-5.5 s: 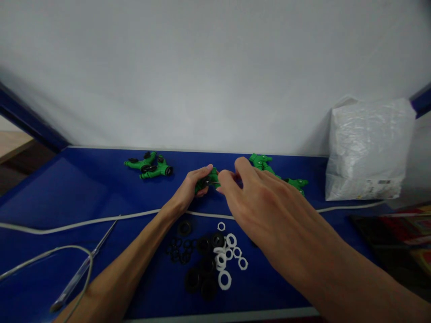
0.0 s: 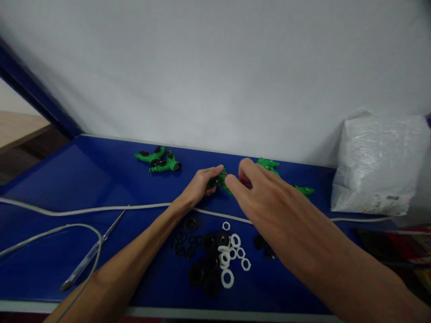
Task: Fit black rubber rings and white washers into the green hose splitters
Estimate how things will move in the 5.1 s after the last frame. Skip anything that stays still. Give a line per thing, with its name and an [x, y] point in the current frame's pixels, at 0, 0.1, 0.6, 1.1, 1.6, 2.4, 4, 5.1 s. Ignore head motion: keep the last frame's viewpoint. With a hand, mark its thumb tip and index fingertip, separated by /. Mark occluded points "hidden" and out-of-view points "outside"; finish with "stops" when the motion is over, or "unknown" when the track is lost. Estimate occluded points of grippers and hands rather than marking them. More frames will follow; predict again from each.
red and green handled screwdriver: hidden hidden [231, 183] [234, 188] [231, 183] [237, 191] [238, 189] [237, 187]
right hand: [257, 197]/[232, 194] [253, 194]/[228, 193] [241, 186]/[238, 196] [253, 193]/[233, 192] [251, 188]/[234, 189] [246, 198]/[228, 182] [265, 202]/[230, 183] [253, 195]/[244, 201]

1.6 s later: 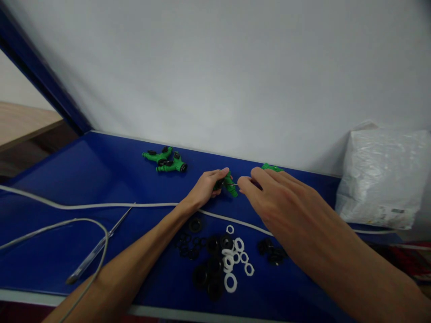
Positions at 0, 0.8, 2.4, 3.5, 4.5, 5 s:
red and green handled screwdriver: [240, 187] [245, 194] [247, 193] [245, 190] [241, 191] [242, 190]
right hand: [260, 193]/[243, 192] [254, 202]/[237, 185] [275, 207]/[240, 186] [261, 200]/[252, 205] [258, 198]/[255, 204] [260, 197]/[239, 189]

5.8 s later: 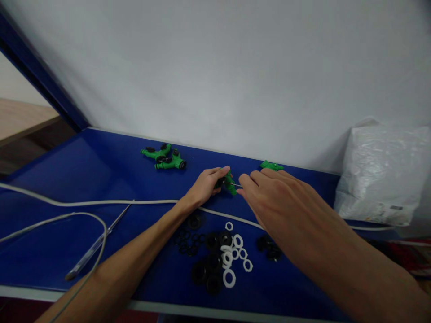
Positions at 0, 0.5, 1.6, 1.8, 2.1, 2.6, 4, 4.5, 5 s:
red and green handled screwdriver: [241, 187] [244, 187] [262, 235] [264, 242] [262, 241] [253, 188] [269, 180] [268, 181] [265, 181]
small black valve knob: hidden hidden hidden hidden hidden [239, 187] [251, 179] [248, 180] [246, 180]
left hand: [230, 166]/[224, 182] [229, 165]/[226, 180] [231, 163]/[234, 176] [230, 163]/[233, 176] [230, 162]/[233, 175] [230, 161]/[233, 181] [235, 166]/[239, 173] [237, 166]/[242, 175] [241, 167]/[241, 181]
right hand: [258, 196]/[247, 199] [244, 187]/[247, 194] [265, 236]/[255, 228] [266, 248]/[256, 237] [264, 240]/[253, 238] [240, 192]/[237, 188] [251, 181]/[251, 177] [252, 180]/[250, 178] [250, 180]/[248, 180]

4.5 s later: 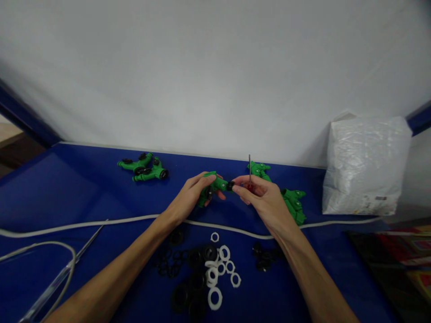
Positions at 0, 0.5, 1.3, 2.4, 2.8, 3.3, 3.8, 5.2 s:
red and green handled screwdriver: [250, 186] [247, 187] [233, 194] [234, 196] [236, 194] [239, 190] [236, 191] [229, 198]
small black valve knob: [230, 187] [228, 187] [221, 187] [223, 189] [225, 191] [226, 191] [225, 191] [221, 188]
left hand: [216, 174]/[224, 182] [220, 175]/[224, 188] [221, 176]/[224, 190] [221, 177]/[223, 190] [222, 179]/[223, 189] [222, 181]/[224, 191] [222, 182]/[223, 191] [219, 178]/[217, 191]
right hand: [233, 187]/[233, 184] [232, 187]/[230, 186] [229, 192]/[222, 192] [226, 195]/[228, 198] [228, 193]/[229, 193] [229, 191]/[230, 190] [230, 191]/[227, 192] [227, 196]/[221, 194]

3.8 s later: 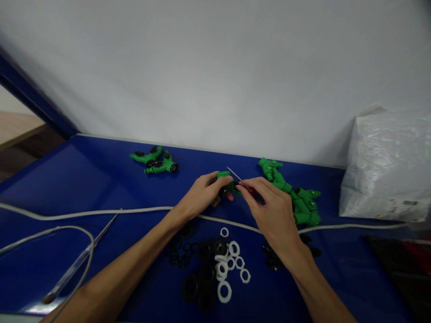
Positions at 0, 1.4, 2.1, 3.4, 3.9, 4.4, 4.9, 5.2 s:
green Y-shaped hose splitter: [225, 182] [219, 179] [221, 180] [222, 180] [223, 181] [222, 181] [221, 180] [219, 176]
red and green handled screwdriver: [248, 187] [241, 194] [243, 196] [238, 196] [240, 195] [242, 196] [246, 193] [255, 186]
left hand: [233, 176]/[234, 186] [231, 173]/[228, 186] [235, 183]/[233, 187] [232, 182]/[232, 182] [233, 186]/[230, 183] [232, 186]/[230, 182] [237, 189]/[234, 184] [235, 181]/[233, 181]
right hand: [242, 186]/[239, 187] [239, 192]/[233, 189] [242, 193]/[232, 189] [242, 196]/[231, 192] [240, 196]/[234, 197] [240, 196]/[234, 195] [238, 192]/[236, 193] [242, 189]/[240, 185]

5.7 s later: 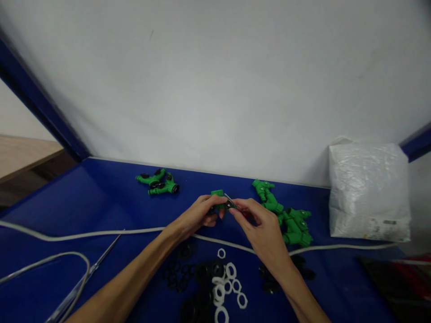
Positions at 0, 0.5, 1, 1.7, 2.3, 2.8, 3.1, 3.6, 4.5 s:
red and green handled screwdriver: [241, 210] [246, 207] [249, 212] [249, 212] [238, 200] [238, 201] [240, 203] [240, 201] [242, 200]
small black valve knob: [230, 205] [219, 200] [220, 200] [220, 201] stops
left hand: [227, 198]/[223, 213] [218, 190]/[219, 200] [215, 188]/[216, 202] [217, 189]/[219, 203] [214, 186]/[215, 210] [213, 187]/[219, 206] stops
right hand: [233, 210]/[230, 206] [245, 210]/[239, 205] [249, 213]/[240, 206] [249, 217]/[240, 211] [255, 219]/[229, 215] [265, 215]/[232, 208] [251, 212]/[233, 207] [256, 218]/[230, 197] [250, 211]/[228, 198]

